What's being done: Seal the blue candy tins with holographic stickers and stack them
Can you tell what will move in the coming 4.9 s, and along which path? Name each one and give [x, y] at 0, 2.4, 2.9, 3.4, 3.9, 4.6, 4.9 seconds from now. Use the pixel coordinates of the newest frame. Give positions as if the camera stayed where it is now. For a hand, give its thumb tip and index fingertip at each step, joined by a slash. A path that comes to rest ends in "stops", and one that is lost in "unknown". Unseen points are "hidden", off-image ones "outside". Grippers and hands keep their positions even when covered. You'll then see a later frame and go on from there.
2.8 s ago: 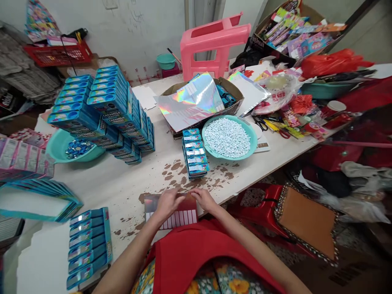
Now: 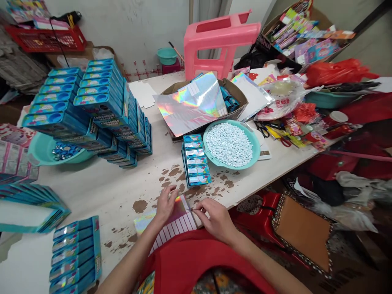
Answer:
holographic sticker sheet: [171, 223] [161, 223] [168, 219] [169, 222] [168, 221] [171, 218] [171, 218]
pack of blue candy tins: [196, 159] [115, 204] stops
left hand: [179, 192]/[180, 188] [108, 193]/[101, 189] [174, 199]/[176, 201] [174, 200]/[177, 202] [174, 199]/[177, 201] [189, 186]/[190, 186] [188, 181]/[188, 178]

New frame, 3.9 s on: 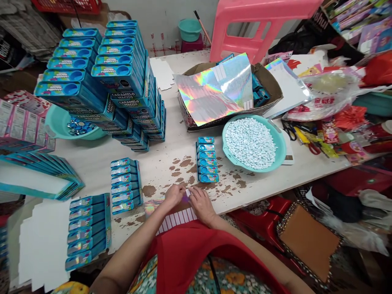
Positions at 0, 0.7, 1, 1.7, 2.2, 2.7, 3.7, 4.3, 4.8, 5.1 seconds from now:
left hand: [183, 191]/[186, 193] [204, 182]/[204, 182] [201, 176]/[202, 173] [180, 193]/[178, 192] [180, 192]/[180, 196] [179, 191]/[179, 195] [201, 169]/[201, 167] [175, 196]/[176, 197] [175, 192]/[176, 194] [196, 188]/[196, 187]
right hand: [192, 199]/[188, 196] [211, 181]/[211, 183] [213, 175]/[214, 176] [211, 187]/[210, 183] [188, 201]/[184, 194] [189, 196]/[189, 198] [216, 168]/[216, 167] [190, 196]/[186, 190] [186, 201]/[186, 202] [201, 185]/[201, 187]

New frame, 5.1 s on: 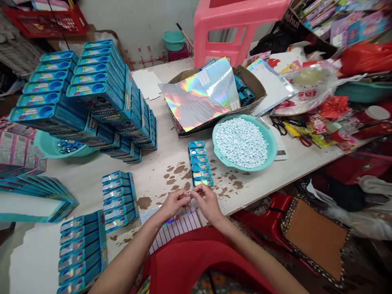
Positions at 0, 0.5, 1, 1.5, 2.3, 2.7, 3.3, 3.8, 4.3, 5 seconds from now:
holographic sticker sheet: [173, 226] [173, 226] [173, 226] [168, 224] [174, 221] [174, 221] [172, 222] [168, 226] [169, 224] [172, 218]
left hand: [188, 195]/[190, 194] [192, 165]/[193, 164] [181, 185]/[179, 185] [167, 205]/[168, 208] [190, 172]/[191, 173] [191, 158]/[191, 156] [167, 207]/[164, 205] [163, 209]/[163, 214] [167, 198]/[168, 196] [189, 151]/[190, 149]
right hand: [193, 192]/[193, 194] [203, 164]/[205, 165] [209, 166]/[209, 163] [176, 212]/[170, 203] [198, 170]/[198, 171] [202, 156]/[203, 157] [192, 181]/[190, 174] [169, 218]/[163, 206] [177, 203]/[177, 205] [202, 150]/[200, 150]

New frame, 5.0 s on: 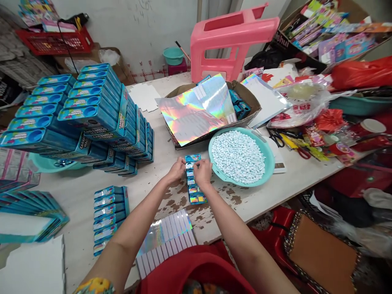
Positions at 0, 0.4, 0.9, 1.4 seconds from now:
holographic sticker sheet: [165, 240] [165, 240] [159, 248] [161, 246]
left hand: [185, 165]/[186, 163] [176, 188]/[174, 188] [152, 233]/[152, 234] [154, 223]/[155, 223]
right hand: [198, 164]/[196, 164] [199, 164]/[199, 161] [158, 234]/[153, 225] [163, 231]/[163, 231]

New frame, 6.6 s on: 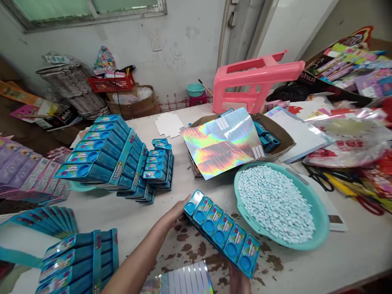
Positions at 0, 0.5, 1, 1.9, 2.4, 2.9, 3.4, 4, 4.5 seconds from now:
holographic sticker sheet: [181, 282] [181, 282] [181, 282] outside outside outside outside outside outside
pack of blue candy tins: [222, 233] [220, 231] [219, 228] [215, 218] stops
left hand: [190, 197]/[192, 203] [173, 152]/[165, 145] [200, 202]/[218, 204] outside outside outside [180, 292]/[182, 293] [177, 287]/[182, 284] [177, 286]/[181, 281]

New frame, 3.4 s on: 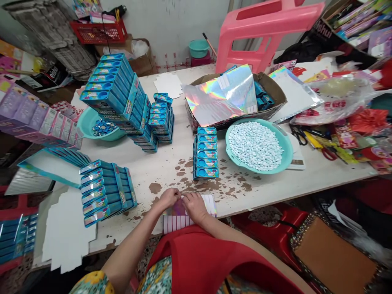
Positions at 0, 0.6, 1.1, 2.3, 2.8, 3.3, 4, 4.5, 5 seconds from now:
left hand: [178, 197]/[180, 199] [177, 196]/[180, 195] [176, 195]/[179, 193] [198, 168]/[197, 166] [181, 195]/[178, 194] [172, 205]/[173, 206] [175, 192]/[177, 193] [195, 165]/[196, 164] [196, 164]/[194, 159]
right hand: [185, 202]/[182, 199] [182, 208]/[179, 196] [183, 203]/[180, 197] [210, 169]/[214, 168] [215, 182]/[217, 176] [183, 200]/[180, 195] [182, 202]/[181, 203] [207, 166]/[206, 167] [213, 160]/[216, 157]

